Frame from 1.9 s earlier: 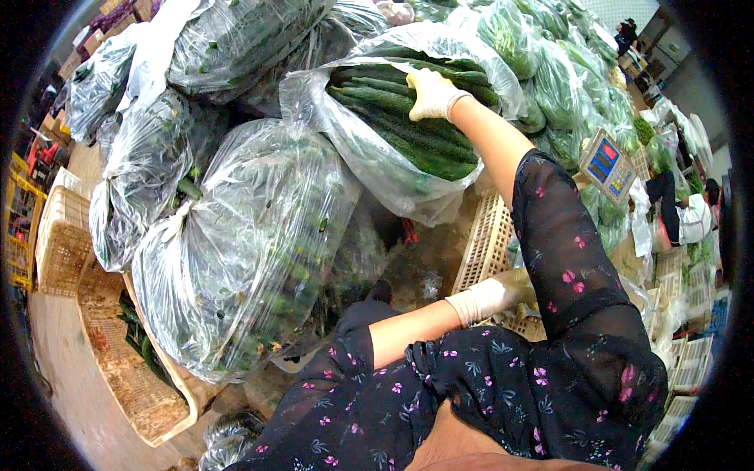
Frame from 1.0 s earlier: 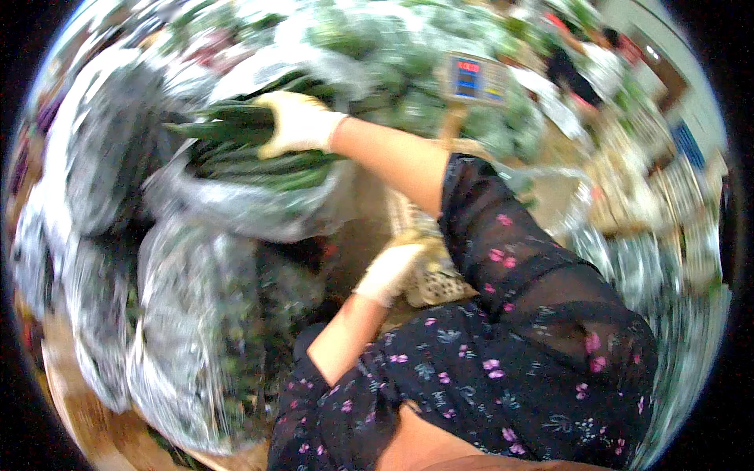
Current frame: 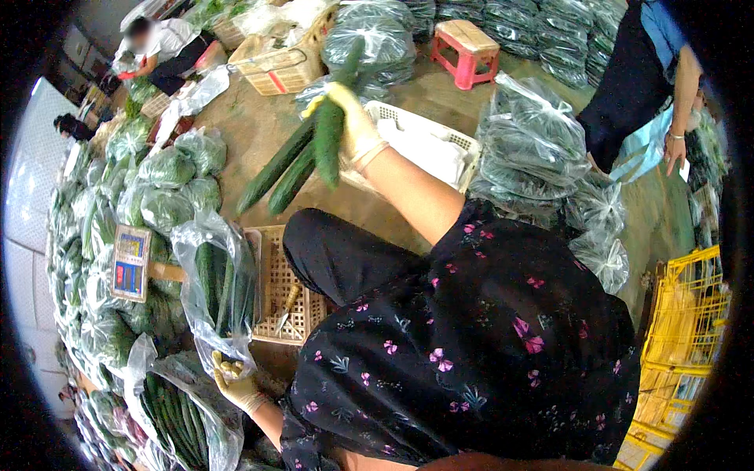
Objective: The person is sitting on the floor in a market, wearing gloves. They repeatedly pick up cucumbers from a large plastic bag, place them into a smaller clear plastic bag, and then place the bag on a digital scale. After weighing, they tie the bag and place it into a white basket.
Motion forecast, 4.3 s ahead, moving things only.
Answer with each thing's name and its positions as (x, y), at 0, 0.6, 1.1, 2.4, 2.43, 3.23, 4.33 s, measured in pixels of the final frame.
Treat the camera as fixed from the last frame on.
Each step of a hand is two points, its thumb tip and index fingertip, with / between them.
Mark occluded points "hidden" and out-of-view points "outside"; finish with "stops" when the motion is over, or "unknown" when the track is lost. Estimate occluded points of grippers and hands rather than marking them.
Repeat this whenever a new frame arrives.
bunch of three cucumbers: (312, 139) (437, 137) (332, 143) (171, 292) (166, 285) (198, 265) (165, 290)
small clear bag of cucumbers: (220, 286) (212, 286) (209, 290) (172, 326) (172, 325) (187, 296) (174, 320)
left hand: (214, 372)/(214, 355) (212, 365)/(214, 347) (212, 371)/(218, 361) (149, 385)/(141, 350) (149, 385)/(141, 351) (144, 372)/(136, 336) (148, 374)/(139, 342)
right hand: (332, 85)/(321, 97) (480, 115)/(464, 117) (364, 96)/(351, 109) (181, 293)/(153, 280) (177, 291)/(150, 275) (171, 224)/(169, 208) (166, 277)/(157, 273)

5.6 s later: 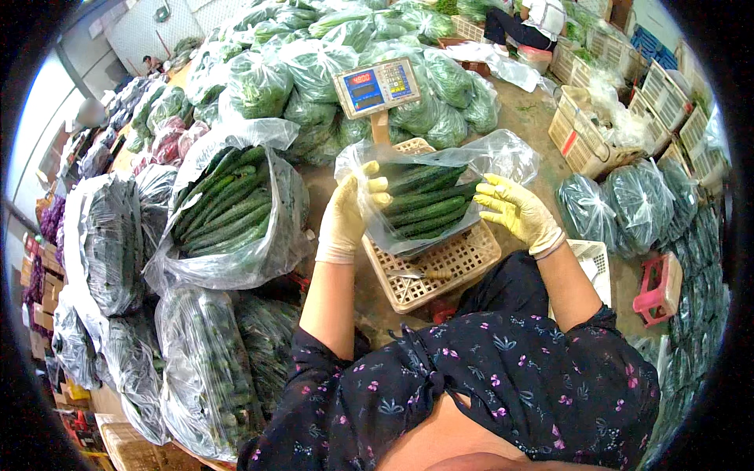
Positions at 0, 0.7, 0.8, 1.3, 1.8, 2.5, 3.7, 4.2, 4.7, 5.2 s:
single long cucumber: hidden hidden hidden (204, 257) (232, 243) (267, 133) (449, 220) (449, 220) (447, 196) hidden
small clear bag of cucumbers: (424, 198) (421, 198) (417, 197) (391, 210) (383, 237) (390, 204) (431, 201) (434, 206) (448, 185) (562, 273)
left hand: (348, 176)/(373, 167) (348, 180)/(370, 173) (349, 179)/(371, 173) (364, 192)/(376, 190) (372, 211)/(375, 206) (351, 209)/(366, 209) (355, 184)/(376, 170) (379, 205)/(388, 200) (313, 133)/(332, 150) outside
right hand: (502, 187)/(487, 177) (509, 174)/(489, 159) (503, 171)/(481, 158) (257, 194)/(248, 190) (275, 235)/(276, 220) (337, 141)/(333, 136) (496, 184)/(493, 159) (506, 179)/(519, 151) (523, 70)/(503, 66) unknown

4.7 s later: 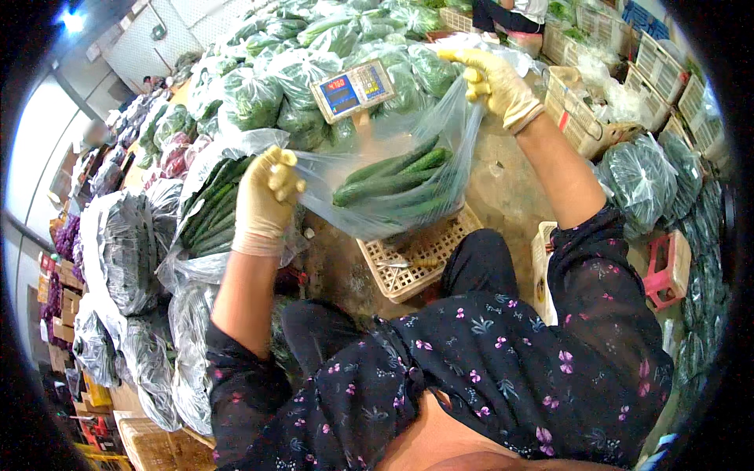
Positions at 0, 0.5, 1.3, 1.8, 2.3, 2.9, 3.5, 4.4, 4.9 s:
small clear bag of cucumbers: (391, 177) (502, 251) (512, 297) (502, 293) (485, 289) (523, 309) (512, 343) (508, 313) (500, 296)
left hand: (270, 147)/(286, 159) (150, 72)/(201, 42) (509, 241)/(508, 218) (477, 224)/(462, 186) (400, 192)/(403, 173) (546, 237)/(529, 250) (461, 249)/(462, 226) (501, 273)/(509, 261) (452, 301)/(444, 298)
right hand: (460, 55)/(442, 55) (632, 14)/outside (419, 238)/(425, 199) (474, 205)/(468, 186) (449, 348)/(427, 255) (474, 276)/(480, 192) (510, 354)/(503, 319) (529, 202)/(524, 183) (547, 232)/(543, 219)

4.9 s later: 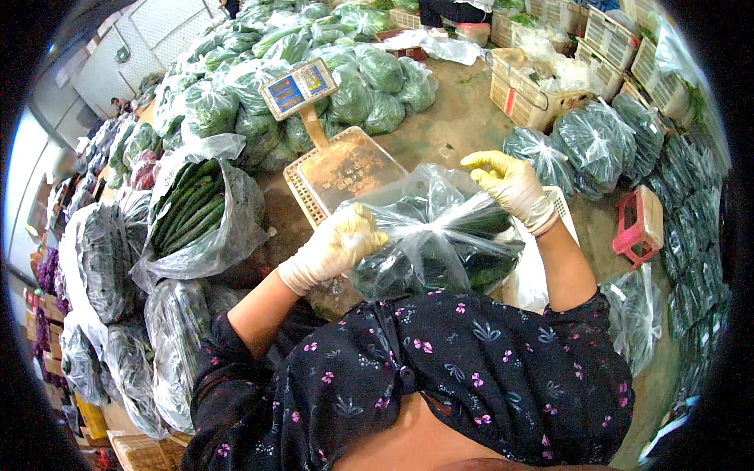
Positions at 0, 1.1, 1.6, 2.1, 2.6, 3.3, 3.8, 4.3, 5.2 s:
small clear bag of cucumbers: (434, 238) (422, 267) (414, 254) (418, 242) (418, 234) (415, 237) (412, 237) (374, 241) (401, 235)
white plastic basket of bags: (544, 253) (544, 253) (544, 253) (544, 253) (535, 250) (532, 251) (521, 249) (513, 254) (475, 181)
left hand: (383, 244)/(377, 245) (405, 186)/(406, 167) (402, 193)/(414, 176) (368, 232)/(350, 234) (355, 231)/(354, 230) (362, 234)/(358, 221) (359, 236)/(355, 225) (323, 247)/(318, 237) (357, 234)/(351, 227)
right hand: (474, 175)/(468, 164) (430, 223)/(419, 207) (378, 188)/(370, 173) (425, 194)/(422, 190) (516, 306)/(518, 311) (518, 304)/(511, 305) (494, 293)/(482, 301) (500, 305)/(503, 306) (488, 194)/(486, 194)

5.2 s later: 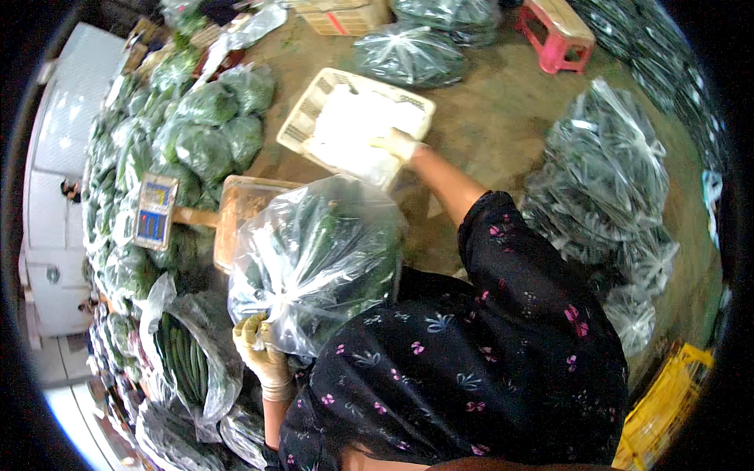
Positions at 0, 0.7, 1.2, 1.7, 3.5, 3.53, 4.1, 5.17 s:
small clear bag of cucumbers: (318, 263) (330, 226) (348, 260) (449, 190) (401, 202) (401, 202) (401, 202) hidden
white plastic basket of bags: (356, 127) (332, 135) stops
empty clear plastic bag: hidden hidden hidden (352, 135) (323, 96) (323, 88) (207, 281) (260, 383)
left hand: (268, 326)/(263, 319) (284, 307)/(276, 293) (257, 329)/(250, 316) (276, 352)/(276, 343) (301, 342)/(304, 336) (299, 342)/(302, 335) (234, 340)/(262, 309) (270, 411)/(269, 405)
right hand: (365, 143)/(366, 141) (319, 314)/(317, 282) (373, 228)/(365, 219) (470, 156)/(473, 152) (325, 33)/(316, 33) (323, 26)/(314, 26) (285, 368)/(283, 373) (232, 322)/(236, 322)

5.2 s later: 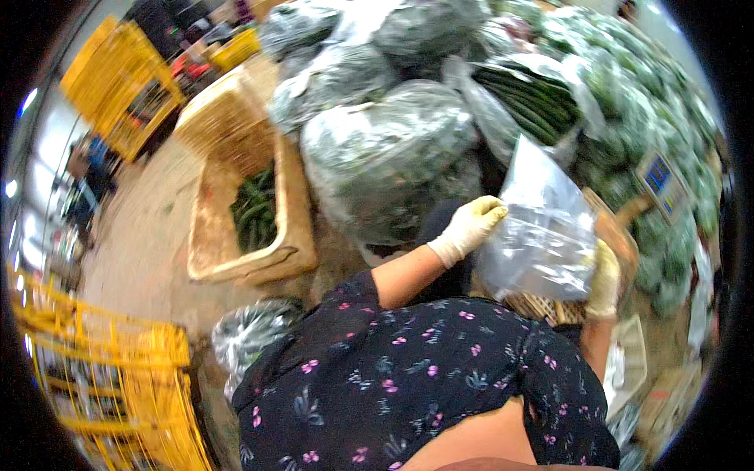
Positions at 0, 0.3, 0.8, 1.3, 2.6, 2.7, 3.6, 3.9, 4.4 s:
empty clear plastic bag: (540, 230) (537, 261) (491, 203) (507, 268) (514, 221) (512, 223) (524, 198) (529, 190) (517, 190)
left hand: (504, 211)/(502, 207) (506, 225)/(497, 228) (414, 140)/(417, 148) (558, 224)/(561, 214) (474, 133)/(508, 142) (480, 144)/(503, 149) (526, 178)/(538, 189) (526, 173)/(540, 184) (524, 171)/(535, 178)
right hand: (599, 248)/(591, 244) (562, 238)/(565, 234) (584, 225)/(582, 221) (555, 218)/(563, 178) (544, 241)/(541, 234) (537, 245)/(535, 236) (506, 148)/(499, 136) (530, 134)/(528, 123) (516, 116)/(512, 121)

